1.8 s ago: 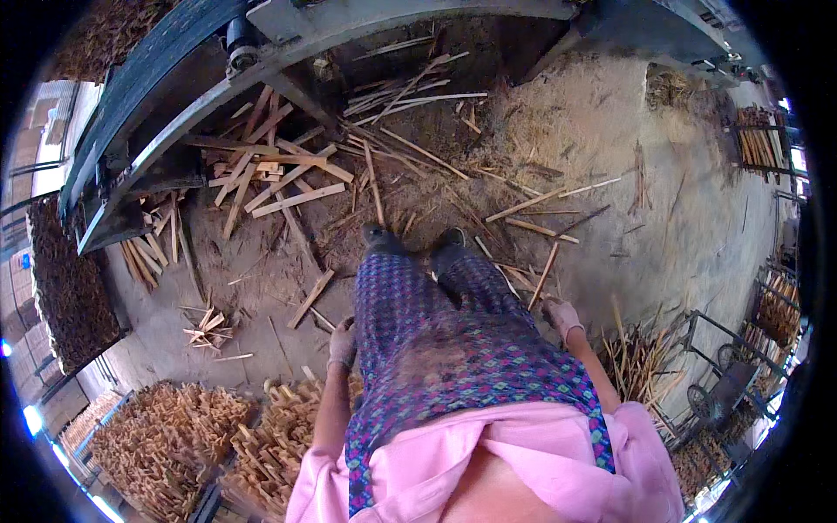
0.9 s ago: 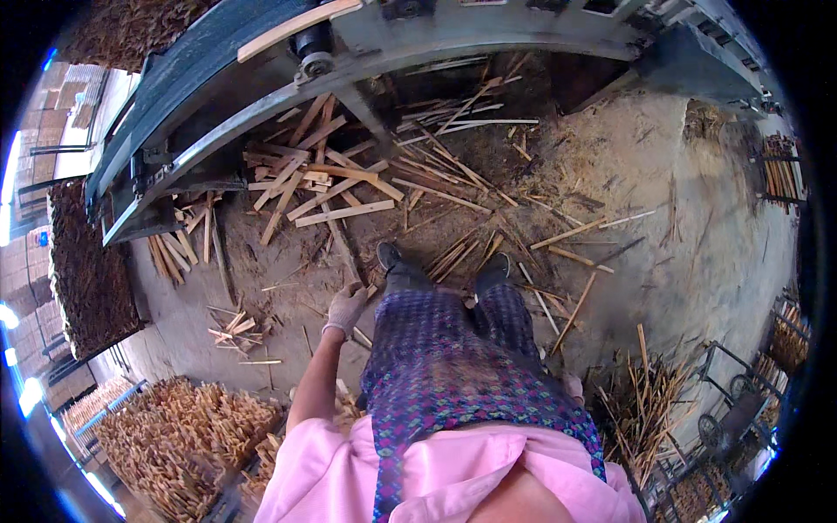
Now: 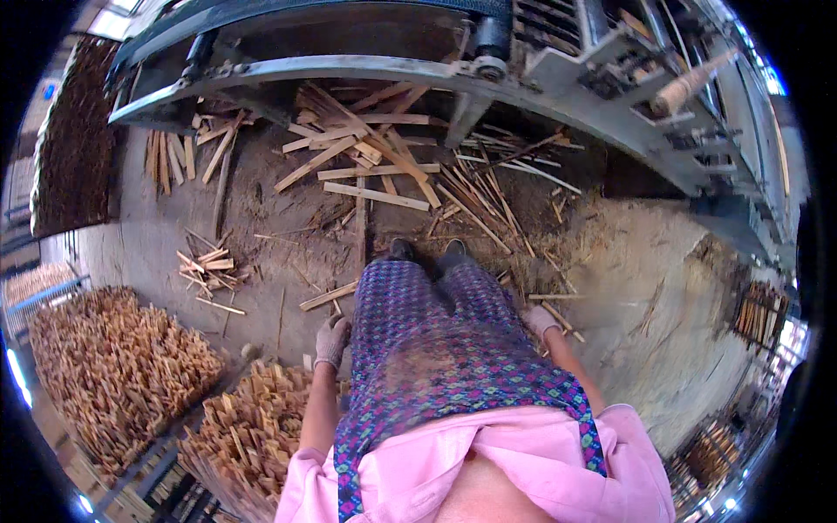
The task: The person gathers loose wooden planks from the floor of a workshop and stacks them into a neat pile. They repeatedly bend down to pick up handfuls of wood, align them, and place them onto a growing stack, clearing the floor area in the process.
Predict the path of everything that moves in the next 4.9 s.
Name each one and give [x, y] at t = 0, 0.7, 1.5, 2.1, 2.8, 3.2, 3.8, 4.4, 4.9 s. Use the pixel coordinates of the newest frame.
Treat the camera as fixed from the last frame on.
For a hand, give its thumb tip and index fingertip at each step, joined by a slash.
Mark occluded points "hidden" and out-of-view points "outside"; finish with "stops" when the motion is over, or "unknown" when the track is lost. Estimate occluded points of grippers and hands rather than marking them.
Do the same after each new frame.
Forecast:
pale flat plank: [377, 196] [377, 196] [377, 196] [351, 208] [335, 218] [323, 229] [299, 223] stops
orange-brown plank: hidden [392, 158] [392, 158] [392, 158] [396, 154] [389, 153] [350, 171] [343, 190] [349, 225]
long pale plank: hidden hidden hidden hidden hidden hidden [347, 184] [352, 198] [333, 221]
left hand: [345, 318]/[344, 315] [341, 332]/[344, 329] [390, 207]/[386, 221] [353, 202]/[356, 204] [355, 205]/[350, 214] [359, 223]/[344, 237] [360, 227]/[358, 230] [340, 224]/[342, 229] [324, 224]/[319, 236]
right hand: [519, 311]/[521, 312] [436, 222]/[448, 208] [343, 138]/[352, 123] [370, 166]/[367, 141] [349, 143]/[352, 133] [342, 155]/[339, 142] [339, 195]/[339, 191] [361, 195]/[358, 180] [338, 186]/[344, 177]

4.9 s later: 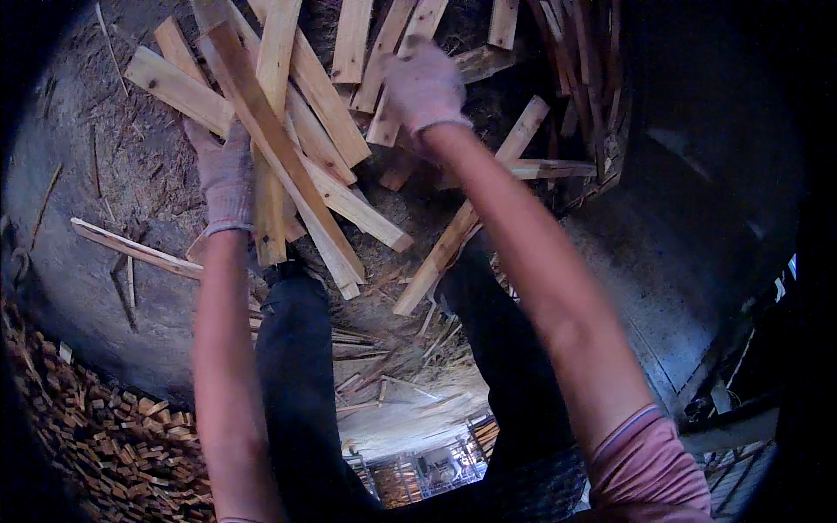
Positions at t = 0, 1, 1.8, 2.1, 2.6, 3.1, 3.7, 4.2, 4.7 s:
bundle of wooden planks: hidden hidden hidden hidden hidden hidden hidden [274, 161] [283, 142]
long pale plank: [255, 140] [274, 153] [274, 153] [274, 153] [274, 153] [274, 153] [274, 153] hidden hidden
round wooden stick: hidden [384, 182] hidden outside hidden hidden hidden hidden hidden
narrow tan plank: [468, 212] [468, 212] [468, 212] [468, 212] [468, 212] [459, 216] [421, 229] [314, 138] hidden
left hand: [229, 125]/[192, 126] [405, 401]/[381, 362] outside/[384, 488] outside/[367, 491] [370, 499]/[326, 456] [425, 278]/[418, 229] [426, 318]/[399, 287] [265, 186]/[205, 168] [279, 183]/[242, 163]
right hand: [352, 71]/[377, 64] [404, 256]/[419, 226] unknown

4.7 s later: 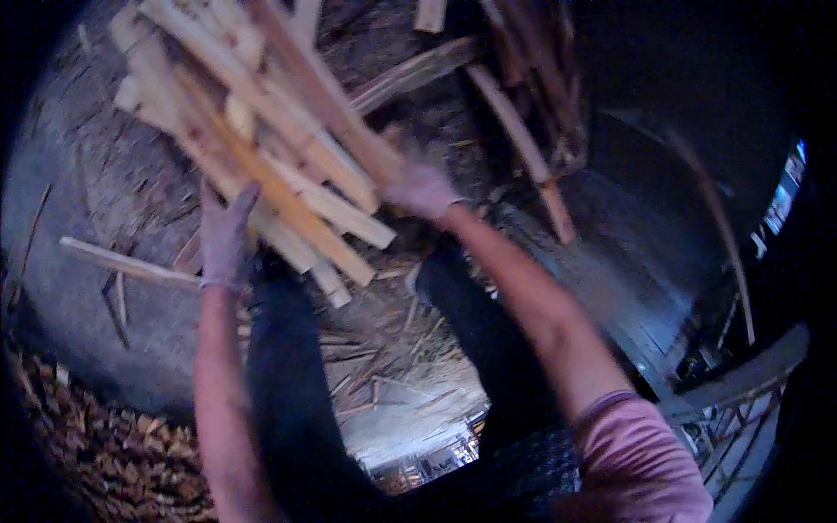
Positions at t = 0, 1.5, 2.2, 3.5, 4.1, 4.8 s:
bundle of wooden planks: [262, 144] [274, 157] [267, 188] [401, 386] [262, 269] [322, 363]
left hand: [259, 182]/[223, 166] [207, 149]/[216, 149] [223, 173]/[248, 165] [313, 383]/[372, 311] [151, 273]/[229, 203] [365, 421]/[360, 342]
right hand: [383, 182]/[403, 156] [297, 94]/[309, 82] [284, 120]/[273, 124] [396, 341]/[366, 316] [190, 135]/[249, 200] [377, 466]/[386, 352]

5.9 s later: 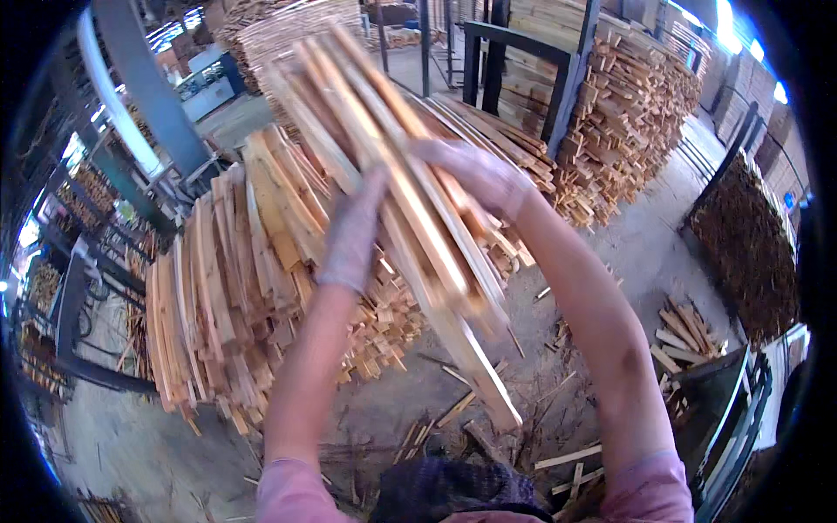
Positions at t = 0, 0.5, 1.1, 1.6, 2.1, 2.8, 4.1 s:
bundle of wooden planks: [390, 183] [340, 194] [339, 188] hidden hidden hidden hidden
left hand: [382, 188]/[350, 170] [316, 183]/[294, 177] [323, 188]/[301, 171] [326, 187]/[328, 167] [405, 330]/[412, 293] [557, 514]/[550, 507] [525, 464]/[519, 459]
right hand: [411, 164]/[419, 156] [366, 190]/[387, 162] [375, 282]/[423, 242] [435, 387]/[456, 361] outside outside [528, 467]/[523, 470]

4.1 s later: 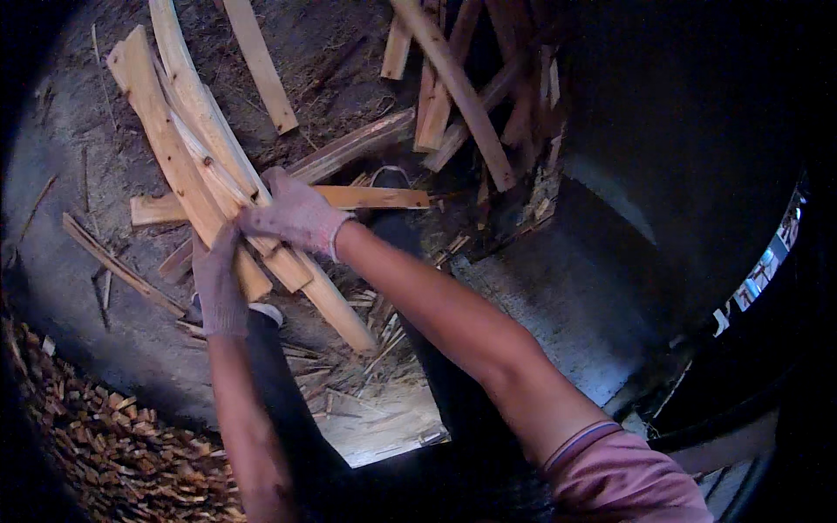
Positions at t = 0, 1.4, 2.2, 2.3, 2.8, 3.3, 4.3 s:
bundle of wooden planks: [209, 170] [234, 140] [279, 143] [280, 146] [246, 166] [194, 196] [225, 172]
knotty plank with white edge: hidden [283, 161] [140, 226] [156, 231] stops
left hand: [235, 217]/[229, 204] [273, 192]/[234, 179] [217, 220]/[187, 219] [250, 191]/[228, 189] [245, 181]/[250, 168] [220, 230]/[230, 220] [247, 195]/[210, 196]
right hand: [244, 221]/[271, 191] [391, 148]/[388, 136] [333, 111]/[361, 100] [311, 107]/[329, 103] [234, 184]/[270, 168] [235, 259]/[244, 188] [250, 88]/[280, 58]

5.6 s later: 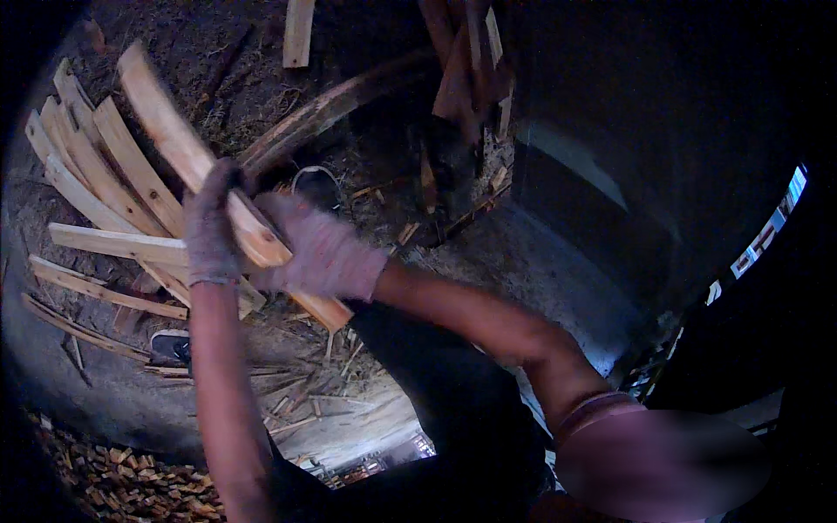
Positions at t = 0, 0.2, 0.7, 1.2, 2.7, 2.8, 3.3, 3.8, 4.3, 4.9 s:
bundle of wooden planks: [111, 177] [111, 177] [111, 177] [111, 177] [114, 212] [117, 202] [176, 205] [161, 215] [163, 220] [166, 238]
left hand: [221, 175]/[224, 165] [172, 204]/[159, 195] [322, 134]/[301, 131] [399, 86]/[357, 77] [209, 254]/[210, 251] [170, 245]/[164, 243] [142, 231]/[106, 249] [130, 244]/[136, 230] [151, 236]/[145, 219] [134, 260]/[146, 235]
right hand: [271, 244]/[288, 179] [435, 97]/[470, 70] [292, 81]/[303, 67] [475, 31]/[489, 32] [208, 232]/[224, 203] [193, 220]/[218, 201] [295, 41]/[318, 37] [219, 124]/[235, 106] [178, 168]/[189, 151] [184, 170]/[189, 172]

